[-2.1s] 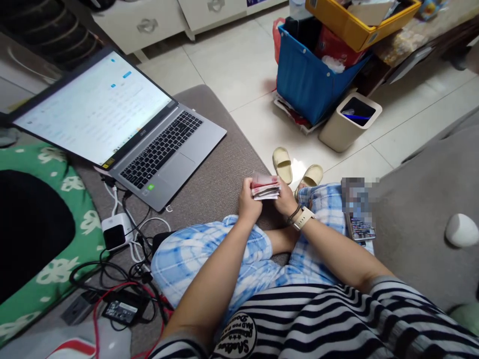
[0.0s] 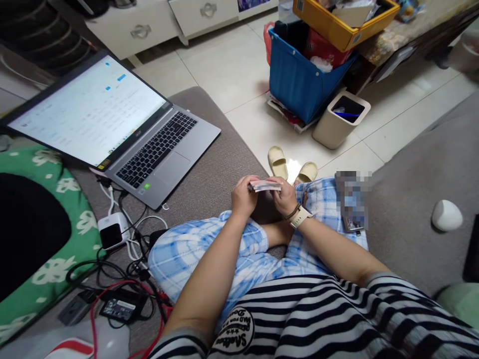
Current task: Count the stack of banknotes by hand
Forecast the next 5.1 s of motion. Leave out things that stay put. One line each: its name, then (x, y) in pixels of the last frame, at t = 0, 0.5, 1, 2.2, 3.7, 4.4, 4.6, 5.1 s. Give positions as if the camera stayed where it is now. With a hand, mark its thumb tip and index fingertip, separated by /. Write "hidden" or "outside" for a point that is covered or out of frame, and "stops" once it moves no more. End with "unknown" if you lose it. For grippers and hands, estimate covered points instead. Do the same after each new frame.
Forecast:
stack of banknotes: (265, 185) (262, 195) (263, 193) (266, 189) (261, 184) (265, 185) (265, 186) (265, 226)
left hand: (257, 185)/(260, 182) (253, 189)/(256, 184) (256, 196)/(258, 191) (267, 192)/(262, 185) (263, 192)/(261, 192) (270, 188)/(269, 187) (272, 190)/(270, 187) (267, 224)/(267, 222)
right hand: (270, 187)/(265, 182) (261, 196)/(261, 187) (261, 196)/(260, 191) (262, 191)/(263, 186) (266, 191)/(264, 189) (268, 184)/(266, 183) (269, 186)/(267, 183) (269, 214)/(258, 209)

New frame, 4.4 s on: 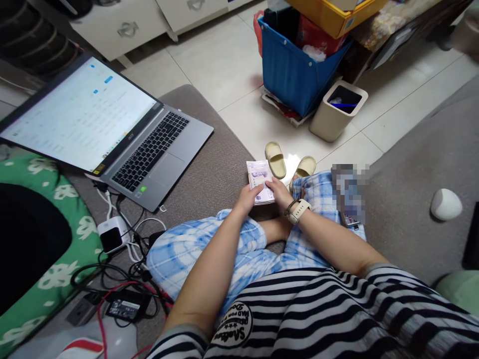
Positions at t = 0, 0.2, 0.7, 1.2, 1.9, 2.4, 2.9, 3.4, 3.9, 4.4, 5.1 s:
stack of banknotes: (260, 182) (261, 183) (262, 224) (265, 196) (261, 187) (260, 188) (258, 186) (251, 184) (250, 184) (250, 185) (265, 190)
left hand: (265, 185)/(265, 184) (267, 187)/(266, 184) (264, 222)/(263, 220) (239, 175)/(247, 182) (252, 183)/(254, 180) (250, 178)/(260, 178) (251, 181)/(258, 179) (246, 180)/(251, 176) (241, 179)/(248, 176) (242, 179)/(248, 177) (259, 178)/(264, 183)
right hand: (263, 181)/(262, 180) (265, 183)/(263, 181) (265, 211)/(254, 207) (274, 191)/(272, 190) (269, 188)/(269, 186) (268, 191)/(265, 185) (261, 192)/(265, 176) (257, 196)/(262, 177) (261, 195)/(260, 181) (261, 198)/(259, 184) (269, 178)/(269, 182)

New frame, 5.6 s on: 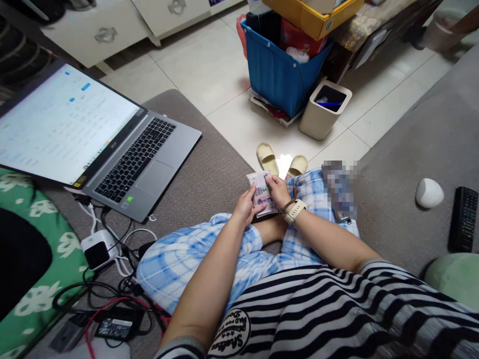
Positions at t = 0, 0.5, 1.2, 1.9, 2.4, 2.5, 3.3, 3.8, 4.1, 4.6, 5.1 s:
stack of banknotes: (261, 192) (261, 186) (261, 182) (260, 183) (258, 188) (258, 188) (249, 186) stops
left hand: (256, 182)/(261, 187) (257, 183)/(261, 189) (260, 187)/(256, 185) (260, 185)/(263, 190) (259, 189)/(263, 192) (258, 189)/(262, 192) (247, 187)/(252, 187) (249, 187)/(253, 187) (249, 187)/(253, 187) (246, 185)/(252, 187) (242, 185)/(249, 186)
right hand: (265, 176)/(266, 184) (265, 176)/(262, 181) (265, 175)/(263, 179) (264, 177)/(263, 182) (259, 180)/(258, 183) (259, 180)/(256, 182) (257, 180)/(263, 186) stops

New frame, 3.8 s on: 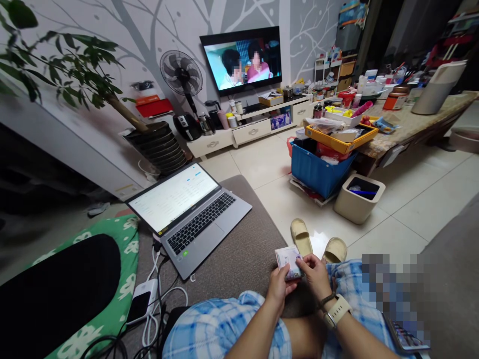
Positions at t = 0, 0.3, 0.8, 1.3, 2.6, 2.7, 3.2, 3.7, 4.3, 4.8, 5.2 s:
left hand: (289, 264)/(292, 264) (289, 264)/(292, 264) (286, 261)/(291, 264) (282, 260)/(289, 262) (280, 259)/(287, 260) (280, 259)/(287, 260) (283, 258)/(289, 256) (287, 262)/(290, 260) (285, 258)/(290, 256) (288, 259)/(292, 257) (294, 263)/(294, 258)

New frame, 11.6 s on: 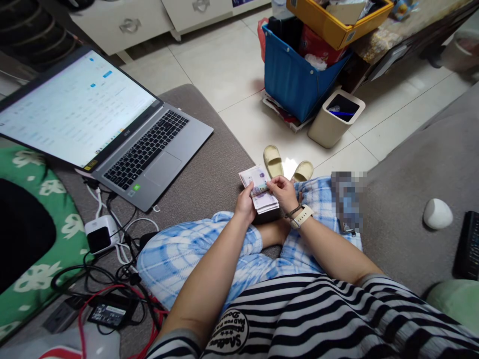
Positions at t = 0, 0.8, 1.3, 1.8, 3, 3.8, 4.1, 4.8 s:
stack of banknotes: (259, 188) (259, 187) (259, 187) (260, 188) (260, 187) (261, 193) (262, 200) (268, 204)
smartphone: (347, 203) (347, 203) (347, 203) (347, 203) (347, 203) (347, 203) (347, 203) (328, 196)
left hand: (254, 182)/(260, 179) (252, 181)/(259, 176) (251, 182)/(259, 177) (252, 182)/(259, 177) (257, 183)/(260, 179) (254, 183)/(260, 182) (254, 186)/(261, 187) (262, 189)/(273, 194)
right hand: (267, 182)/(271, 185) (268, 182)/(271, 187) (268, 182)/(270, 185) (269, 182)/(270, 186) (268, 181)/(272, 186) (271, 189)/(273, 191) (272, 203)/(274, 204) (317, 204)/(336, 175)

